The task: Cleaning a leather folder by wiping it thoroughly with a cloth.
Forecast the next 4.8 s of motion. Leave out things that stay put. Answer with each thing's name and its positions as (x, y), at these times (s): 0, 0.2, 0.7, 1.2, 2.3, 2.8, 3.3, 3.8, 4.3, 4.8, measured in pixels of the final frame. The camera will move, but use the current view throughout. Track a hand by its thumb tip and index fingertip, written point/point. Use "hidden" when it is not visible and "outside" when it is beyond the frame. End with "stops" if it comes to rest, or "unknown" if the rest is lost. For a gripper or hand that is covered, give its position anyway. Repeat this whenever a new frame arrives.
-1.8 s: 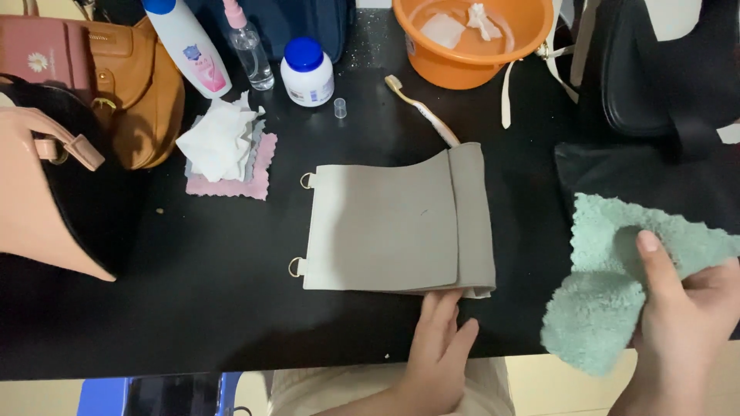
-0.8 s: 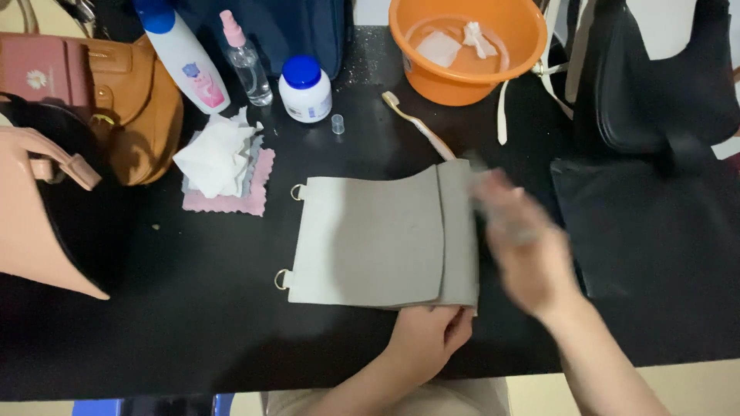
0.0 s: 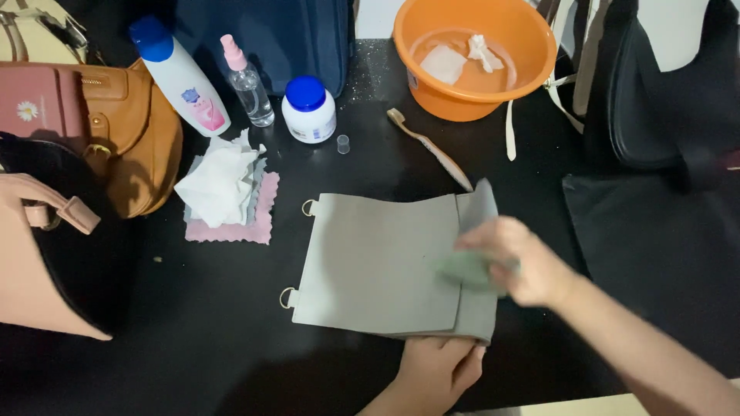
grey leather folder with metal rings: (395, 266) (396, 266) (400, 268) (401, 267) (412, 275) (409, 277) (405, 273) (401, 269) (397, 272) (393, 266)
green and grey microfiber cloth: (472, 269) (467, 203) (475, 276) (511, 311) (555, 232) (612, 243) (500, 300) (506, 307) (509, 257) (496, 337)
left hand: (478, 348)/(482, 341) (481, 349)/(482, 340) (483, 348)/(487, 342) (480, 348)/(467, 357) (487, 362)/(484, 363) (482, 365)/(476, 375) (457, 358)/(458, 378) (453, 356)/(440, 378) (462, 356)/(441, 383) (461, 352)/(447, 377)
right hand: (490, 268)/(464, 248) (484, 203)/(463, 186) (507, 297)/(480, 274) (533, 324)/(515, 323) (581, 241)/(565, 268) (667, 246)/(660, 223) (479, 344)/(470, 300) (456, 384)/(475, 302) (470, 298)/(473, 251) (468, 402)/(467, 346)

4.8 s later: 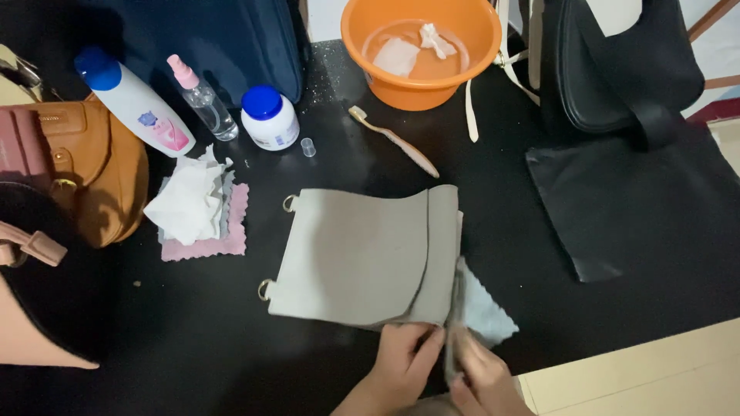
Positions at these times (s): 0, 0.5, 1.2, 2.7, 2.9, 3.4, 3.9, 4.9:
grey leather folder with metal rings: (368, 257) (371, 255) (383, 266) (369, 253) (369, 259) (393, 243) (389, 262) (396, 247)
green and grey microfiber cloth: (476, 312) (496, 292) (486, 202) (473, 232) (469, 238) (430, 300) (507, 147) (462, 122)
left hand: (440, 330)/(430, 356) (414, 326)/(405, 358) (430, 350)/(413, 373) (306, 299)/(340, 277) (298, 300)/(300, 320) (325, 296)/(340, 302) (315, 307)/(326, 303) (323, 322)/(327, 337)
right hand: (454, 377)/(451, 325) (479, 324)/(481, 284) (475, 205)/(465, 212) (382, 315)/(387, 283) (398, 311)/(390, 306) (365, 359)/(373, 361) (516, 172)/(512, 180) (472, 107)/(485, 110)

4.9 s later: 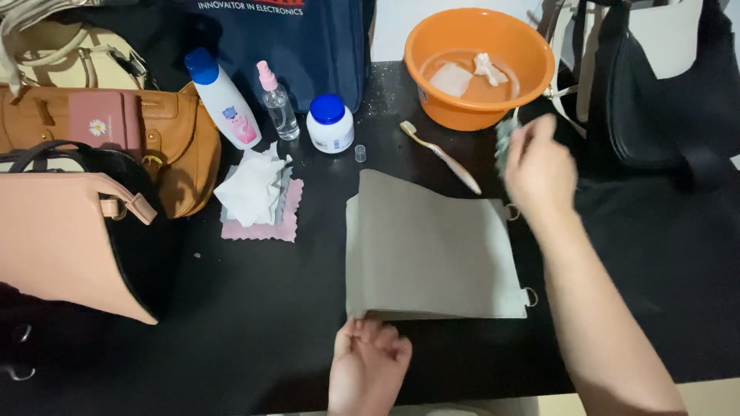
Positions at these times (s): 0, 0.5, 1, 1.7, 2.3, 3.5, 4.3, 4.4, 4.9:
green and grey microfiber cloth: (508, 144) (424, 220) (400, 212) (376, 217) (481, 244) (481, 245) (592, 182) (622, 163) (470, 243)
left hand: (355, 315)/(357, 329) (328, 189)/(336, 175) (357, 166)/(350, 189) (356, 168)/(352, 195) (355, 166)/(360, 194) (354, 167)/(362, 192) (352, 166)/(351, 195) (352, 166)/(353, 195) (355, 167)/(363, 193)
right hand: (518, 132)/(530, 136) (425, 232)/(427, 207) (391, 236)/(384, 210) (374, 253)/(369, 207) (461, 258)/(462, 248) (512, 202)/(512, 202) (648, 179)/(648, 187) (631, 188)/(636, 190) (453, 242)/(436, 220)

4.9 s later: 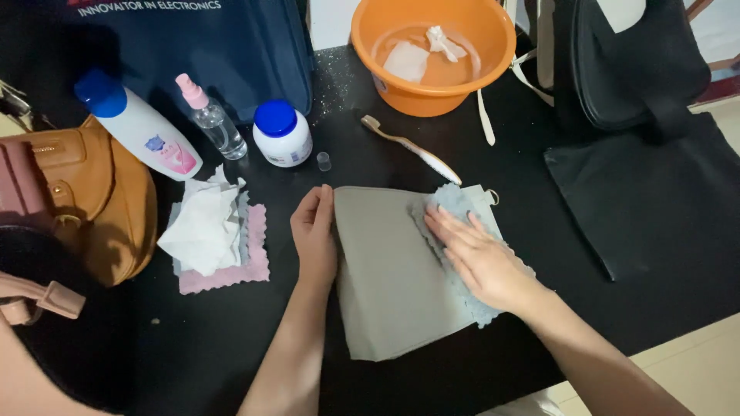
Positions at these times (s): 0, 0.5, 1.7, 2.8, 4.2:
green and grey microfiber cloth: (466, 245) (461, 250) (493, 238) (456, 227) (455, 265)
left hand: (325, 184)/(340, 211) (329, 186)/(342, 215) (317, 192)/(336, 218) stops
right hand: (450, 248)/(425, 226) (448, 268)/(451, 220) (520, 253)/(514, 240) (435, 270)/(451, 251) (477, 265)/(462, 262)

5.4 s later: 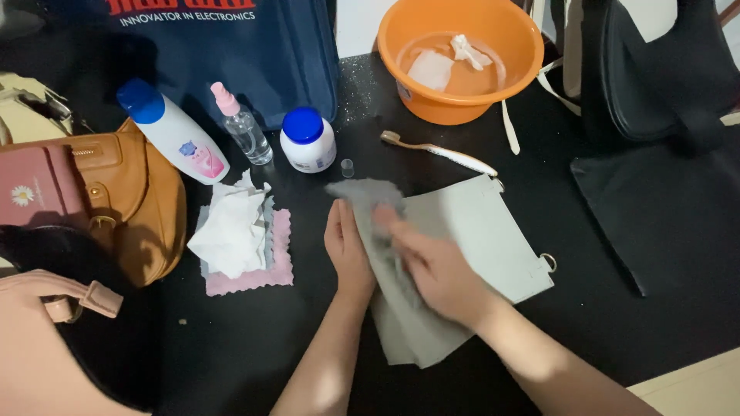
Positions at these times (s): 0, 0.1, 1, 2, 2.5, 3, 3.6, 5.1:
green and grey microfiber cloth: (382, 237) (356, 248) (414, 347) (407, 348) (391, 330) (436, 285) (383, 344) (673, 226)
left hand: (344, 206)/(367, 216) (342, 207)/(363, 209) (355, 202)/(364, 231) (354, 201)/(364, 231) (352, 204)/(370, 227) (355, 202)/(362, 230) (351, 208)/(371, 231) (351, 205)/(363, 233)
right hand: (397, 248)/(377, 221) (383, 274)/(349, 258) (418, 365)/(423, 382) (443, 374)/(410, 367) (440, 340)/(404, 326) (467, 337)/(453, 298) (427, 363)/(390, 356) (735, 225)/(725, 194)

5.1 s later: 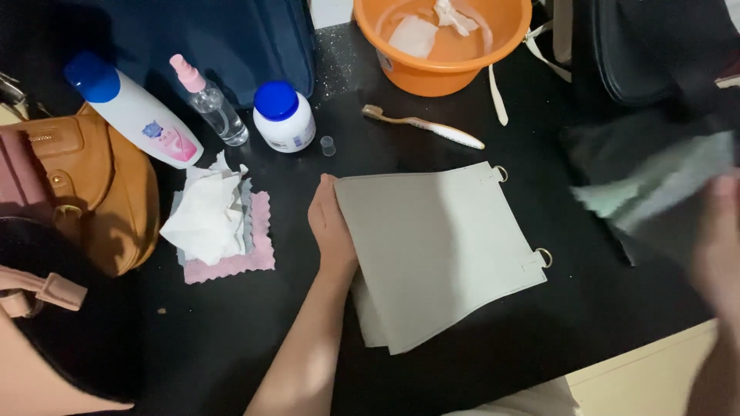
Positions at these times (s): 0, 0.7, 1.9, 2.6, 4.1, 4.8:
green and grey microfiber cloth: (659, 191) (521, 247) (519, 235) (461, 218) (389, 309) (463, 261)
right hand: (722, 186)/(714, 155) (532, 306)/(557, 278) (527, 216)/(551, 219) (456, 252)/(449, 214) (421, 334)/(390, 343) (474, 307)/(448, 270)

